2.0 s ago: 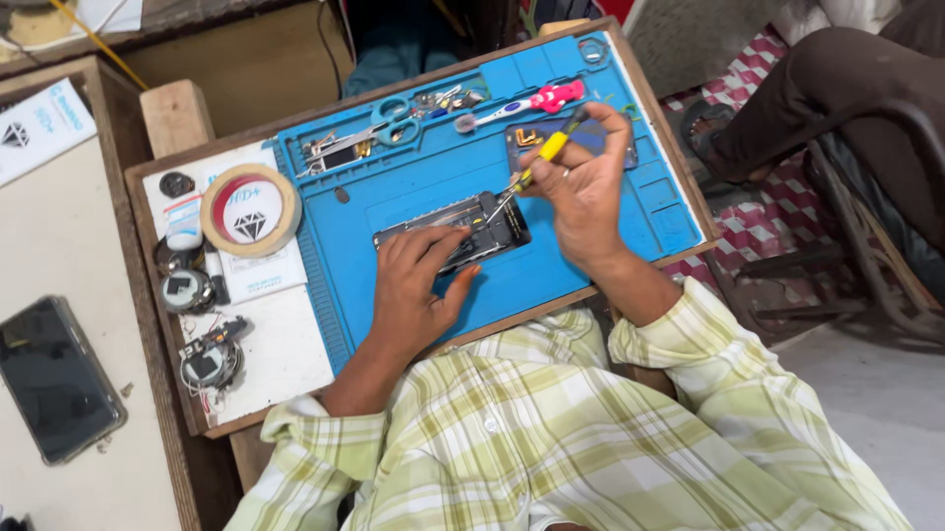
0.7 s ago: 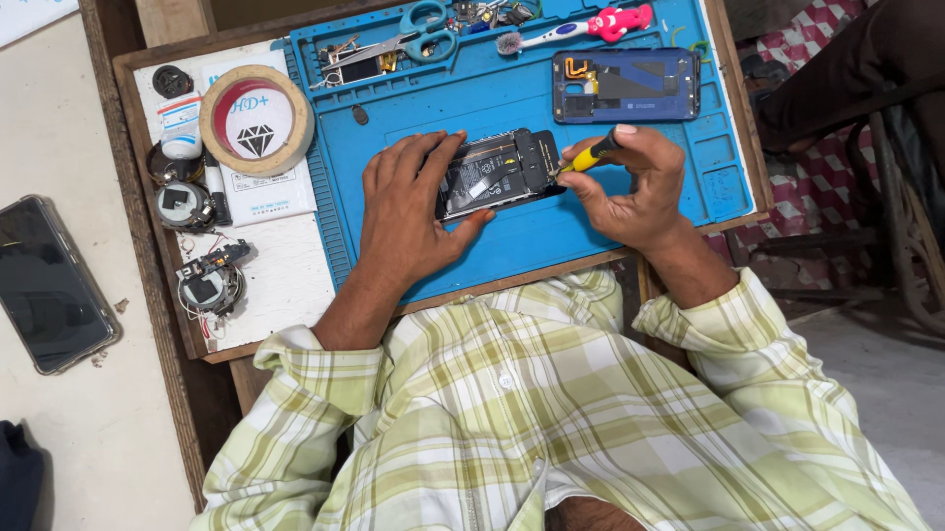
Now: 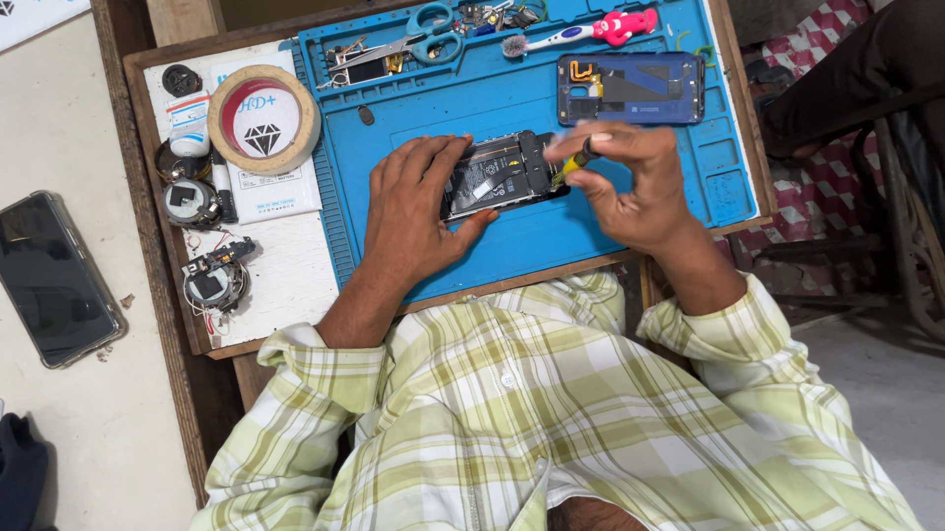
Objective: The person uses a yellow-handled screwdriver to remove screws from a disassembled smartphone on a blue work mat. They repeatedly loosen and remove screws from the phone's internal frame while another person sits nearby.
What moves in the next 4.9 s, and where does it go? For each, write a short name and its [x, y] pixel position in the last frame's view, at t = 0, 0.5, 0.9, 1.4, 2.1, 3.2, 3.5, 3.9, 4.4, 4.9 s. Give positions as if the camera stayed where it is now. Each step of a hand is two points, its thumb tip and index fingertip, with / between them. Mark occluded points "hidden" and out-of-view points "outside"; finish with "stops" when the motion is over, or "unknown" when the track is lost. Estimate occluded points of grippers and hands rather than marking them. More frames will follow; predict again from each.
yellow-handled screwdriver: [574, 162] [597, 135] [575, 150] [590, 138] [583, 149] [627, 126] [628, 116] [623, 116] stops
disassembled black smartphone: [487, 176] [488, 177] [489, 174] [494, 174] [499, 172] [510, 173] [507, 168] [507, 184] [509, 182] [516, 179]
left hand: [491, 219]/[465, 139] [489, 216]/[465, 138] [491, 215]/[466, 137] [493, 212]/[469, 137] [505, 216]/[478, 128] [528, 215]/[491, 137] [528, 213]/[488, 137] [522, 226]/[488, 149] [527, 227]/[497, 146] [535, 217]/[505, 143]
right hand: [570, 186]/[604, 144] [564, 150]/[626, 91] [569, 169]/[600, 119] [566, 163]/[609, 113] [566, 171]/[606, 129] [613, 123]/[666, 70] [614, 112]/[664, 56] [609, 114]/[656, 58] stops

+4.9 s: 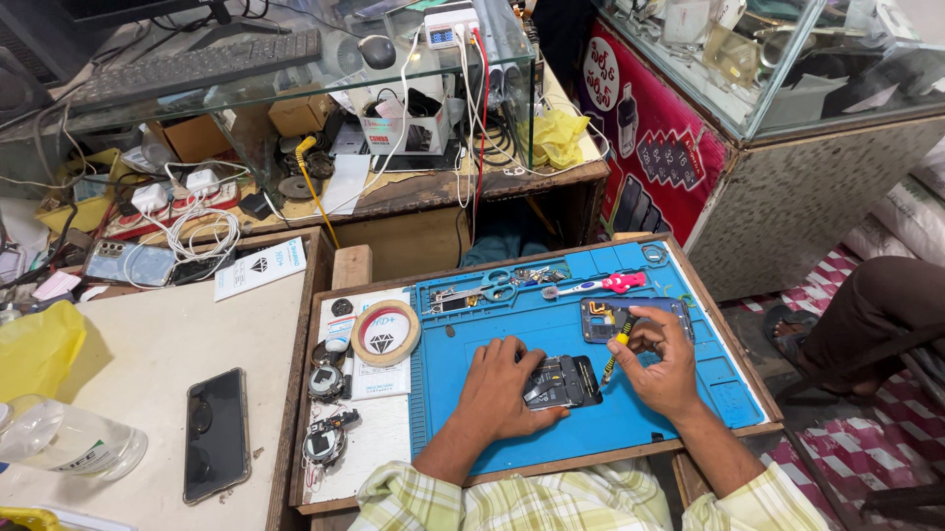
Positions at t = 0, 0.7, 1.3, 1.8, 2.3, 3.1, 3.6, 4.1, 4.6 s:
yellow-handled screwdriver: [619, 344] [618, 346] [620, 347] [621, 345] [624, 345] [618, 350] [635, 341] [658, 326] [657, 325]
right hand: [609, 342]/[631, 307] [609, 346]/[630, 310] [611, 346]/[632, 310] [612, 346]/[633, 311] [613, 345]/[635, 308] [604, 356]/[627, 318] [627, 342]/[665, 318] [653, 328]/[686, 315] [650, 326]/[683, 312]

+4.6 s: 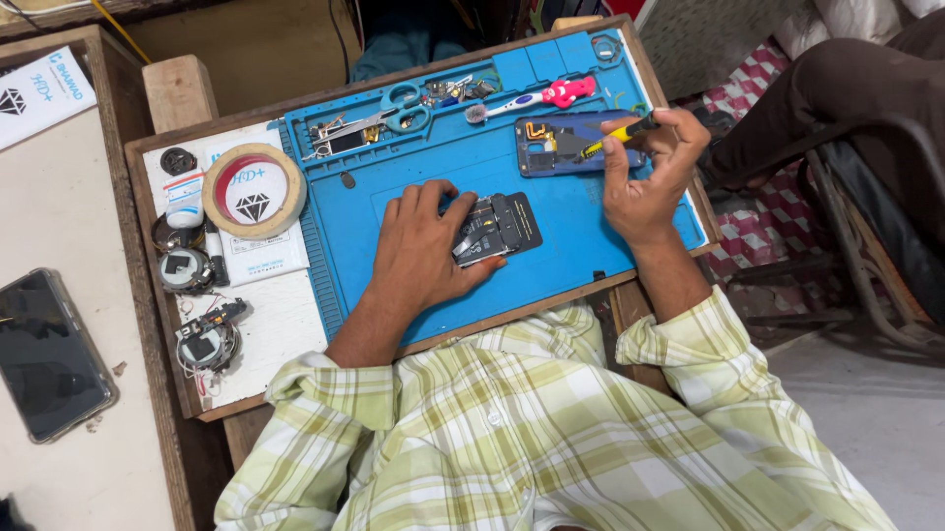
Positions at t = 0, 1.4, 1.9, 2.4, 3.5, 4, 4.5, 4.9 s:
yellow-handled screwdriver: [617, 136] [570, 173] [564, 198] [549, 179] [525, 171] [518, 180] [511, 178] [512, 174]
left hand: [498, 268]/[471, 197] [505, 240]/[498, 225] [497, 233]/[492, 221] [489, 219]/[489, 213] [484, 216]/[479, 209] [487, 222]/[482, 215] stops
right hand: [608, 138]/[653, 115] [567, 163]/[618, 139] [548, 207]/[605, 184] [543, 189]/[590, 151] [491, 202]/[556, 128] [489, 211]/[542, 132] [486, 208]/[525, 126] [488, 211]/[524, 127]

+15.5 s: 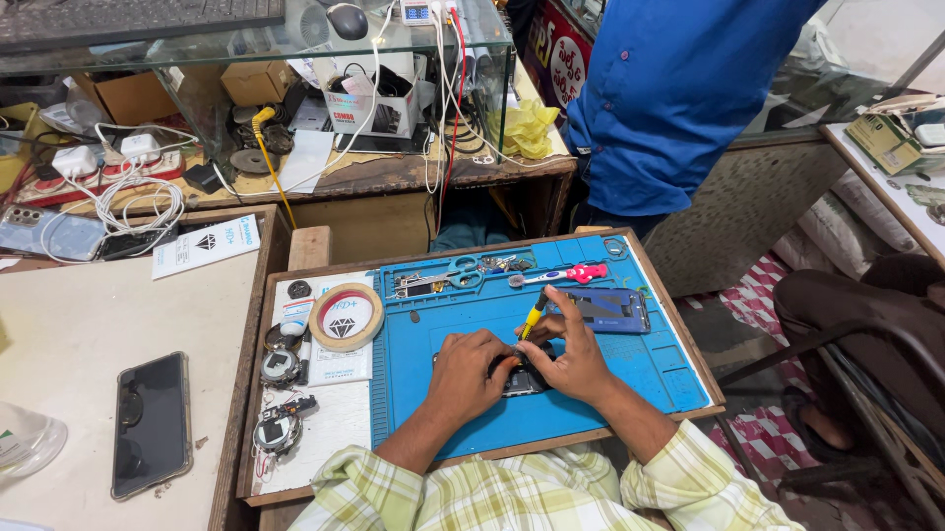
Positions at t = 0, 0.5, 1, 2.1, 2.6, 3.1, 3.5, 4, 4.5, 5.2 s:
yellow-handled screwdriver: [532, 317] [534, 316] [526, 316] [527, 318] [530, 324] [590, 320] [571, 332] [565, 339] [560, 339] [561, 346]
left hand: [513, 363]/[511, 356] [513, 364]/[511, 355] [511, 361]/[507, 355] [511, 362]/[507, 354] [516, 369]/[511, 360] [501, 420]/[498, 341] [492, 421]/[488, 358] stops
right hand: [517, 346]/[544, 282] [517, 345]/[547, 281] [514, 348]/[539, 284] [514, 348]/[539, 285] [517, 352]/[545, 287] [569, 344]/[620, 290] [553, 355]/[595, 302] [549, 361]/[583, 311] [545, 363]/[576, 312] [547, 364]/[574, 328]

